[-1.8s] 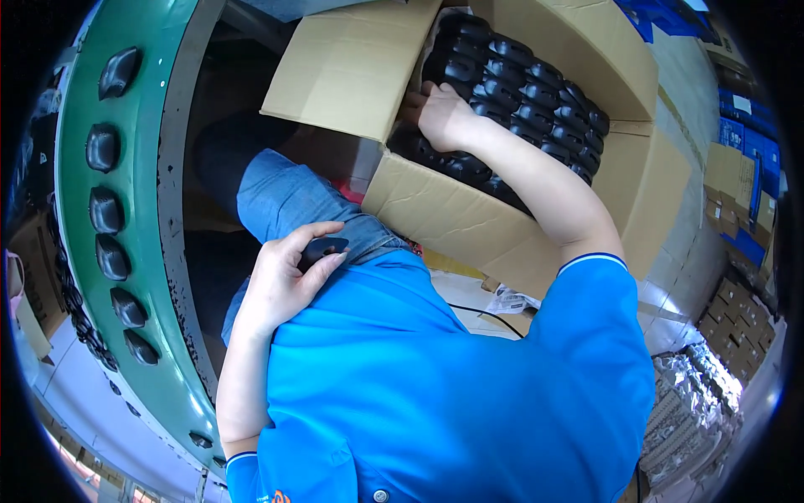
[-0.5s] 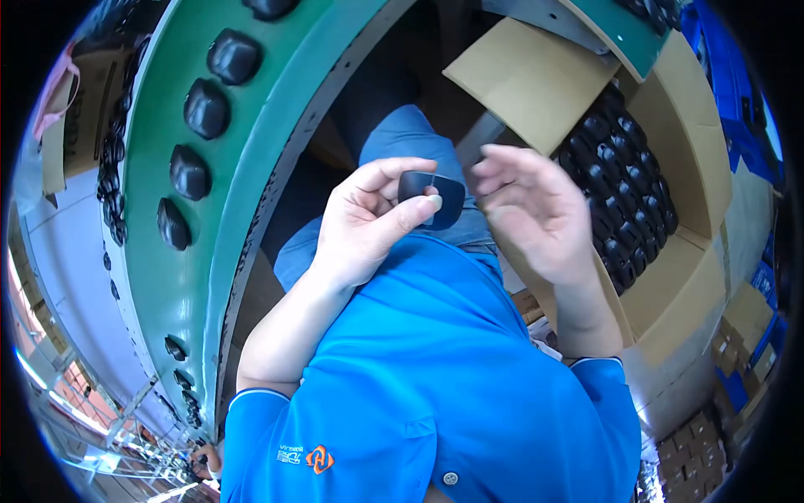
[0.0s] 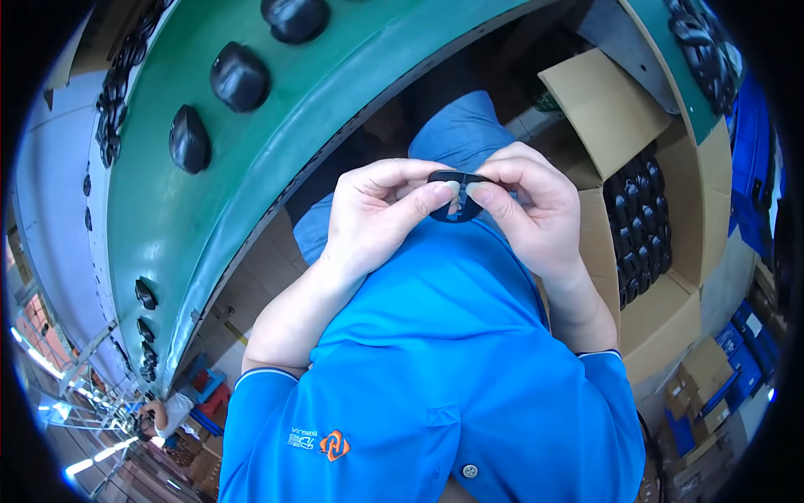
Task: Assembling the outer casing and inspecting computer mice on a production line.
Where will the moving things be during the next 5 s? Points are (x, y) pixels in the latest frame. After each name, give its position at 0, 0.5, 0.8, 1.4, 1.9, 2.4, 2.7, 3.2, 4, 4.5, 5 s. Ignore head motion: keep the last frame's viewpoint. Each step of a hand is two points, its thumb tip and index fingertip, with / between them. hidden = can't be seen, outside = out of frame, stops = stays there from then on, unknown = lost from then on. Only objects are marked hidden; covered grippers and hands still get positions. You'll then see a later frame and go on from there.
black mouse top cover: (457, 196) (441, 212) (444, 214) (439, 217) (441, 213) (620, 57) outside hidden hidden outside outside
black mouse top cover: hidden hidden hidden hidden hidden hidden hidden hidden (629, 204) (469, 176) (413, 182)
left hand: (447, 193)/(454, 169) (419, 212)/(429, 193) (427, 232)/(437, 214) (419, 216)/(426, 197) (421, 217)/(430, 210) (439, 168)/(447, 139) (429, 182)/(439, 163) (404, 178)/(414, 164) (428, 196)/(439, 180) (459, 191)/(463, 131) (409, 199)/(407, 139)
right hand: (479, 196)/(476, 183) (452, 212)/(449, 199) (450, 209)/(447, 199) (444, 216)/(444, 207) (450, 204)/(446, 197) (650, 51)/(641, 49) outside (673, 141)/(676, 132) (646, 208)/(646, 195) (495, 184)/(481, 175) (445, 206)/(435, 165)

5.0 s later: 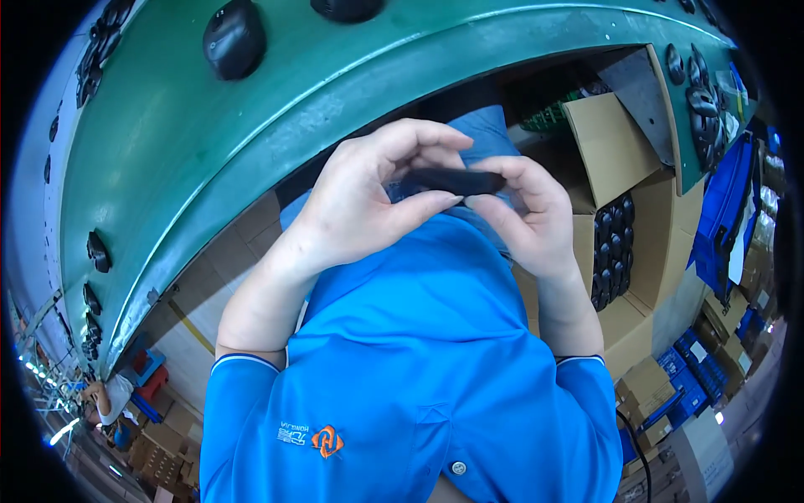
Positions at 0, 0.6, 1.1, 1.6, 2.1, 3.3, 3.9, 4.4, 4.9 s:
black mouse top cover: (452, 182) (423, 199) (419, 219) (422, 224) (424, 227) (436, 213) (676, 77) hidden hidden
left hand: (450, 199)/(462, 139) (401, 195)/(406, 164) (407, 213)/(412, 195) (408, 223)/(413, 205) (411, 228)/(417, 210) (415, 230)/(424, 207) (444, 208)/(456, 182) (419, 189)/(429, 176) unknown
right hand: (475, 211)/(474, 170) (449, 203)/(443, 169) (437, 228)/(431, 216) (442, 220)/(437, 205) (442, 219)/(438, 207) (448, 207)/(443, 196) (692, 73)/(690, 70) (722, 124)/(722, 116) (583, 210)/(592, 213)

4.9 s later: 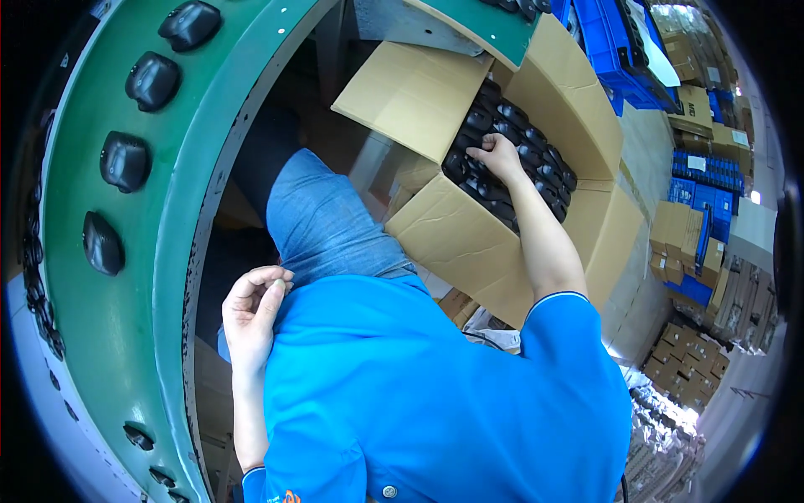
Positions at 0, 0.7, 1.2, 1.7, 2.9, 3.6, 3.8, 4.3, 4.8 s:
black mouse top cover: (475, 161) (451, 163) (284, 291) (279, 306) (285, 302) (291, 298) (296, 293) (353, 62) outside
right hand: (473, 146)/(485, 141) (473, 153)/(470, 142) (291, 287)/(279, 277) (285, 307)/(277, 301) (291, 303)/(280, 297) (290, 291)/(283, 284) (294, 291)/(286, 289) (377, 50)/(374, 41) outside

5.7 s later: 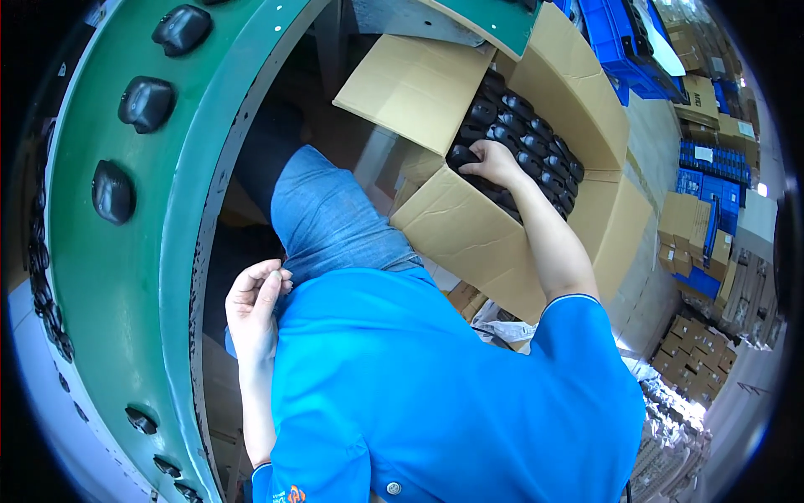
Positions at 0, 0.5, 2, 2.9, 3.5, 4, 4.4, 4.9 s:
black mouse top cover: (465, 157) (509, 139) (289, 306) (289, 304) (296, 295) outside outside hidden
left hand: (274, 277)/(275, 262) (290, 278)/(293, 264) (278, 307)/(276, 288) unknown
right hand: (465, 168)/(475, 153) (519, 146)/(516, 141) (297, 300)/(288, 293) (296, 296)/(288, 287) (297, 286)/(289, 282) outside outside (522, 92)/(527, 90)

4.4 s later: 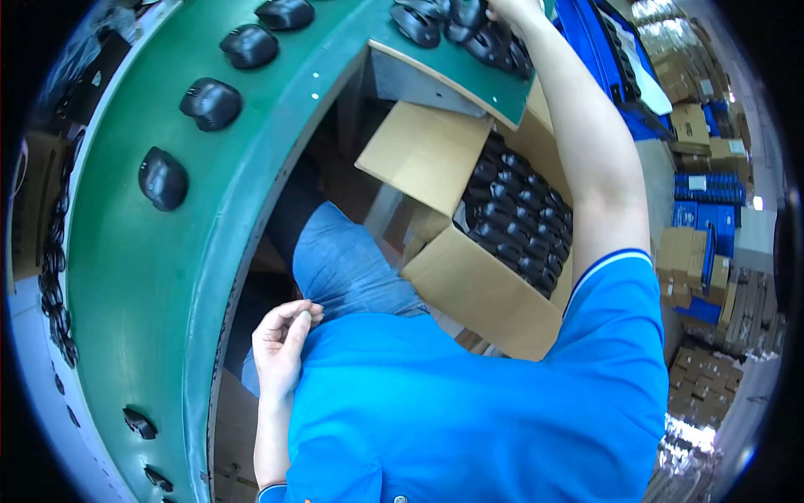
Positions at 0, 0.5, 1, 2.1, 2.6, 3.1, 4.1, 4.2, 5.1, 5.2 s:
black mouse top cover: hidden hidden (483, 181) (311, 340) (315, 345) (319, 347) (311, 330) (294, 330) (235, 368) (232, 338)
left hand: (305, 319)/(307, 303) (307, 315)/(310, 302) (308, 319)/(311, 305) (299, 343)/(294, 326) (304, 347)/(303, 334) unknown
right hand: outside (520, 155)/(525, 152) (490, 172)/(493, 171) (321, 330)/(315, 324) (325, 336)/(320, 330) (324, 333)/(320, 329) (332, 323)/(314, 306) (317, 340)/(290, 304) (267, 368)/(210, 342) (257, 354)/(202, 317)

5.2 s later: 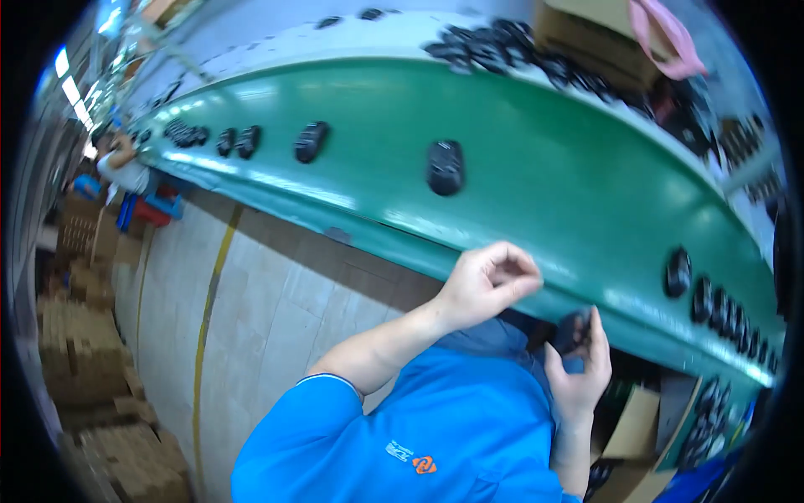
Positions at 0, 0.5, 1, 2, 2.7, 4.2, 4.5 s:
black mouse top cover: (572, 332) (584, 290) (581, 257) (594, 310) (576, 273) (574, 263) (579, 268)
black mouse body: (445, 167) (463, 158) (540, 227) (561, 283) (569, 278) (571, 270) (578, 274)
left hand: (529, 284)/(528, 262) (475, 174)/(453, 136) (560, 229)/(541, 186) (534, 243)/(573, 235) (547, 241)/(580, 231) (573, 246)/(580, 229) (589, 291)/(594, 236)
right hand: (551, 350)/(593, 309) (567, 314)/(600, 266) (563, 291)/(584, 231) (570, 339)/(606, 285) (559, 314)/(597, 259) (573, 295)/(599, 266) (583, 302)/(589, 280)

